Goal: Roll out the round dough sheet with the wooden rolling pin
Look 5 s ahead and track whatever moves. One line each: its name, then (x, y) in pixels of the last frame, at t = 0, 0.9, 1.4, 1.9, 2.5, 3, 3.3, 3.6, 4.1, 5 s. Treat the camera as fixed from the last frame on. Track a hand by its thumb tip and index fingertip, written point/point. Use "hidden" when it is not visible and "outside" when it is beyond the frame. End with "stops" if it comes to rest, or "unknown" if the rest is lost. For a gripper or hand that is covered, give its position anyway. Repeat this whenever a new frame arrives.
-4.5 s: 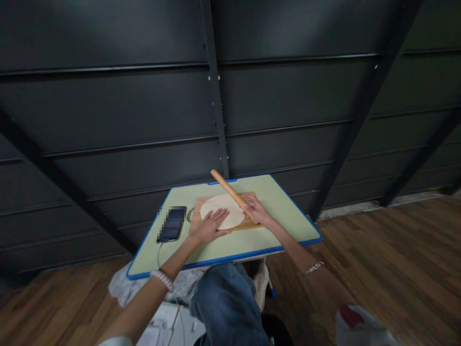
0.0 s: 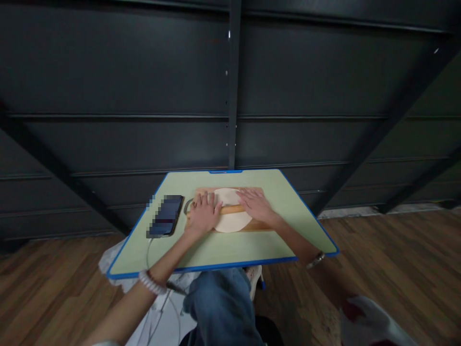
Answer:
wooden rolling pin: (229, 210) (227, 202) (223, 217) (232, 213) (233, 194) (236, 193) (234, 198) (231, 205) (225, 211) (221, 223)
left hand: (221, 203)/(213, 193) (215, 191)/(208, 184) (223, 223)/(214, 208) (222, 220)/(218, 204) (231, 182)/(230, 180) (231, 179)/(232, 177) (225, 189)/(228, 183) (218, 197)/(223, 193) (214, 208)/(216, 203) (208, 223)/(211, 213)
right hand: (240, 200)/(236, 192) (238, 184)/(241, 180) (248, 208)/(245, 199) (249, 220)/(253, 204) (249, 178)/(251, 184) (247, 179)/(250, 186) (240, 197)/(247, 192) (235, 212)/(241, 201) (237, 220)/(234, 212) (242, 237)/(233, 225)

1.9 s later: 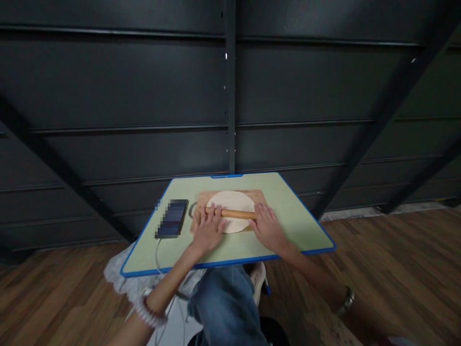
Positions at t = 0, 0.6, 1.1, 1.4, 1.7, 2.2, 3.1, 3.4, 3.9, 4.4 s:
wooden rolling pin: (233, 214) (234, 197) (237, 196) (235, 201) (233, 207) (227, 212) (223, 223) (220, 226) (215, 220) (209, 208)
left hand: (224, 221)/(220, 206) (232, 186)/(231, 184) (232, 183)/(233, 181) (226, 192)/(230, 187) (220, 199)/(224, 196) (216, 210)/(218, 205) (212, 224)/(214, 215) (210, 235)/(210, 221) (215, 228)/(208, 210) (205, 198)/(195, 192)
right hand: (250, 220)/(254, 205) (249, 181)/(251, 187) (247, 183)/(250, 189) (241, 199)/(247, 195) (236, 213)/(242, 203) (239, 220)/(236, 214) (244, 236)/(235, 225) (247, 237)/(237, 226) (233, 216)/(231, 204) (212, 187)/(216, 180)

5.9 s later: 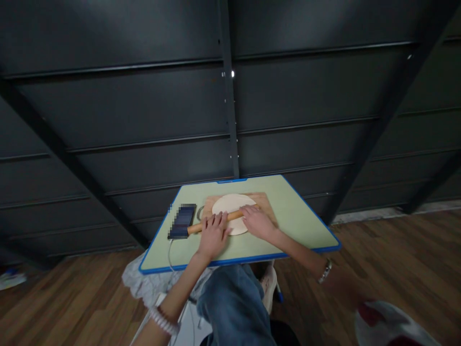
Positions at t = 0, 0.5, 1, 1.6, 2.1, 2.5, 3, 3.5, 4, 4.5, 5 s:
wooden rolling pin: (225, 218) (227, 216) (228, 205) (228, 197) (228, 197) (227, 201) (228, 202) (242, 189) (260, 174) (260, 174) (269, 172)
left hand: (229, 228)/(227, 213) (228, 222)/(229, 210) (233, 200)/(230, 194) (231, 185)/(230, 187) (227, 184)/(225, 186) (225, 194)/(224, 195) (220, 191)/(222, 186) (224, 195)/(223, 183) (231, 201)/(231, 194) (232, 203)/(231, 196) unknown
right hand: (243, 218)/(240, 209) (239, 218)/(237, 208) (239, 194)/(242, 194) (241, 183)/(242, 186) (235, 185)/(235, 187) (230, 203)/(229, 196) (232, 206)/(228, 197) unknown

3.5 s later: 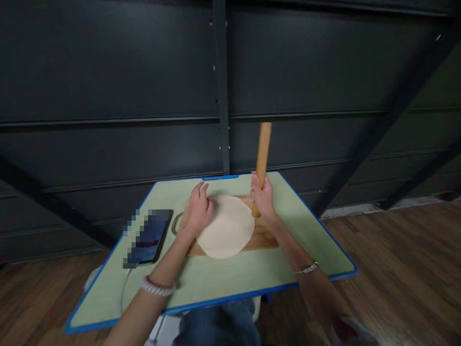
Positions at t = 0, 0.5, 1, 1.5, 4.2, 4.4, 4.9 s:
wooden rolling pin: (234, 193) (259, 175) (260, 175) (272, 173) hidden (221, 171) (222, 209)
left hand: (209, 199)/(209, 184) (219, 206)/(218, 196) (220, 209)/(219, 198) unknown

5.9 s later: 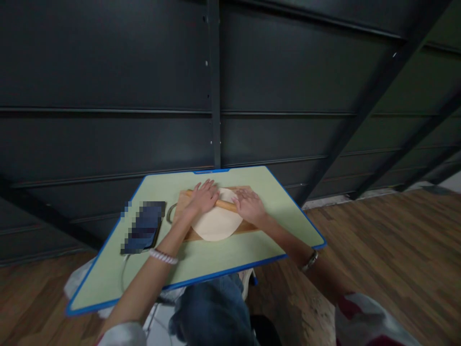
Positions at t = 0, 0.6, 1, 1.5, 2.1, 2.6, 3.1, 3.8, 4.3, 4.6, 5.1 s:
wooden rolling pin: (220, 204) (223, 202) (217, 215) (214, 215) (211, 196) (209, 206) (209, 221) (210, 196) (211, 193) (210, 198) (212, 212)
left hand: (218, 194)/(219, 189) (220, 192)/(221, 186) (208, 212)/(211, 201) (204, 225)/(203, 207) (202, 191)/(199, 190) (202, 203)/(201, 196) (206, 240)/(201, 219) (208, 185)/(207, 183) (209, 186)/(206, 189) (208, 195)/(210, 188) (216, 235)/(214, 215)
right hand: (233, 199)/(235, 192) (233, 197)/(235, 191) (221, 230)/(228, 211) (224, 225)/(225, 206) (213, 185)/(212, 179) (209, 210)/(207, 200) (209, 246)/(210, 224) (209, 189)/(210, 182) unknown

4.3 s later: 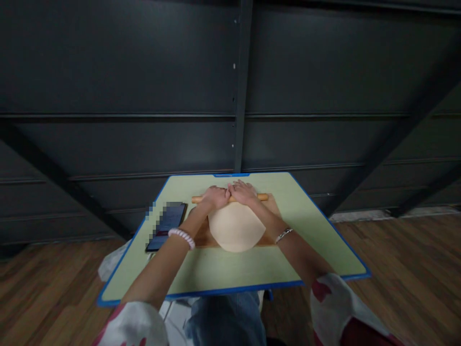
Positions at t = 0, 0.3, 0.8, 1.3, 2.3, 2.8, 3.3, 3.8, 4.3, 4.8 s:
wooden rolling pin: (230, 198) (230, 203) (232, 219) (242, 211) (312, 254) (339, 270) (335, 273) (304, 250) (254, 223) (240, 216)
round dough sheet: (237, 224) (237, 224) (237, 224) (237, 224) (244, 213) (276, 189) (240, 220) (236, 221) stops
left hand: (229, 191)/(226, 194) (228, 200)/(230, 193) (236, 245)/(234, 222) (233, 254)/(237, 232) (240, 222)/(252, 218) (268, 160)/(274, 154) (220, 208)/(221, 200) (200, 205)/(203, 196) (204, 219)/(203, 204) (233, 226)/(222, 208)

